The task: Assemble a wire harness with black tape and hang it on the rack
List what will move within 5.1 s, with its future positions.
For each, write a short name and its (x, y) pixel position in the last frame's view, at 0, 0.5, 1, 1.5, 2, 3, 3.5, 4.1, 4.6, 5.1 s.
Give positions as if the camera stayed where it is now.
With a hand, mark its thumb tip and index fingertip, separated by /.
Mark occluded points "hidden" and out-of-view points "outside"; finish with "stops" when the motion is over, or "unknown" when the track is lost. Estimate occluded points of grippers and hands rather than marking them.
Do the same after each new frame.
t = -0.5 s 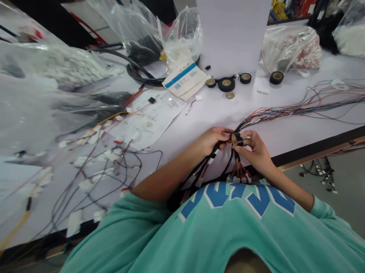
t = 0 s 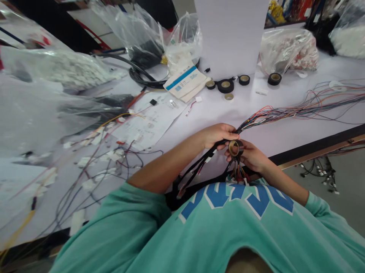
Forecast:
multicolored wire harness: (237, 132) (237, 134) (235, 134) (236, 129) (235, 129) (236, 128) (240, 124) (236, 121) (243, 124) (247, 126)
black tape roll: (236, 148) (230, 152) (236, 146) (232, 131) (232, 134) (233, 141) (244, 141) (247, 135) (250, 129) (257, 128)
left hand: (241, 138)/(238, 140) (233, 142)/(226, 141) (226, 142)/(226, 139) (225, 138)/(224, 137) (225, 137)/(224, 131) (235, 132)/(227, 139) (239, 126)/(232, 135) (233, 127)/(229, 133) (238, 137)/(235, 138) (249, 131)/(245, 137)
right hand: (231, 150)/(232, 148) (230, 156)/(231, 151) (229, 149)/(231, 142) (233, 136)/(235, 133) (227, 129)/(223, 126) (230, 142)/(232, 139) (236, 136)/(240, 141) (233, 144)/(239, 152) (247, 114)/(248, 126) (256, 109)/(254, 122)

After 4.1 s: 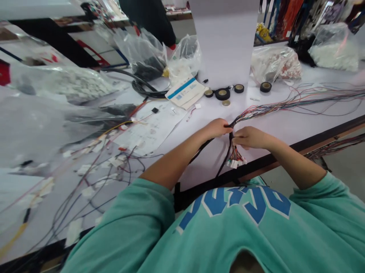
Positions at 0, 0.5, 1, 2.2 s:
multicolored wire harness: (233, 124) (240, 125) (243, 127) (239, 144)
black tape roll: (244, 135) (246, 130) (252, 128) (296, 111)
left hand: (231, 129)/(227, 135) (236, 137)/(233, 139) (246, 132)/(243, 138) (249, 150)/(238, 153)
right hand: (232, 143)/(237, 151) (243, 115)/(244, 127) (250, 111)/(249, 123) (312, 99)/(301, 105)

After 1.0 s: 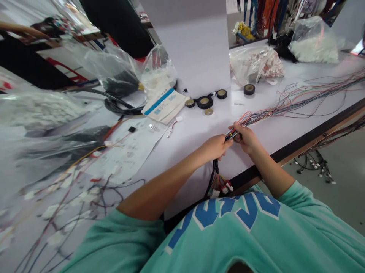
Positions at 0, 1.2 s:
multicolored wire harness: (228, 137) (228, 154)
black tape roll: (237, 137) (283, 110)
left hand: (231, 141)/(229, 148) (236, 162)/(226, 164)
right hand: (232, 120)/(234, 132) (298, 95)/(287, 103)

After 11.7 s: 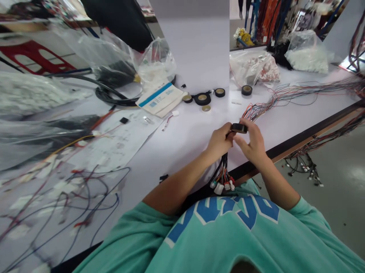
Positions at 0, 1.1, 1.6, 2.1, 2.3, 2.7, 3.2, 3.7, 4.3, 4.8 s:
multicolored wire harness: (233, 134) (240, 136) (243, 134) (244, 135) (246, 134) (248, 137) (248, 133) (250, 133) (250, 135) (249, 135)
black tape roll: (240, 128) (237, 123) (259, 133) (242, 121) (245, 118) (252, 119) (266, 133) (250, 123) (249, 119) (249, 119)
left hand: (231, 135)/(231, 136) (246, 130)/(246, 130) (247, 131)/(243, 132) (248, 122)/(248, 135) (250, 124)/(252, 129) (254, 131)/(253, 130) (251, 125)/(253, 132) (252, 125)/(250, 131) (251, 126)/(254, 138) (253, 123)/(254, 139)
right hand: (237, 133)/(240, 123) (252, 129)/(251, 128) (262, 131)/(263, 130) (245, 127)/(247, 123) (252, 127)/(251, 123) (245, 119)/(246, 109) (269, 132)/(268, 129) (250, 126)/(248, 122) (251, 125)/(254, 120) (251, 124)/(253, 119)

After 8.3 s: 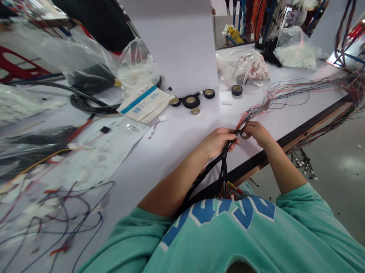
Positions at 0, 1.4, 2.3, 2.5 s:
black tape roll: (245, 133) (255, 145) (231, 124) (234, 126)
left hand: (237, 137)/(239, 136) (236, 138)/(236, 135) (241, 134)/(243, 127) (241, 133)/(242, 123)
right hand: (243, 130)/(241, 131) (251, 143)/(250, 146) (230, 121)/(231, 119) (240, 124)/(239, 120)

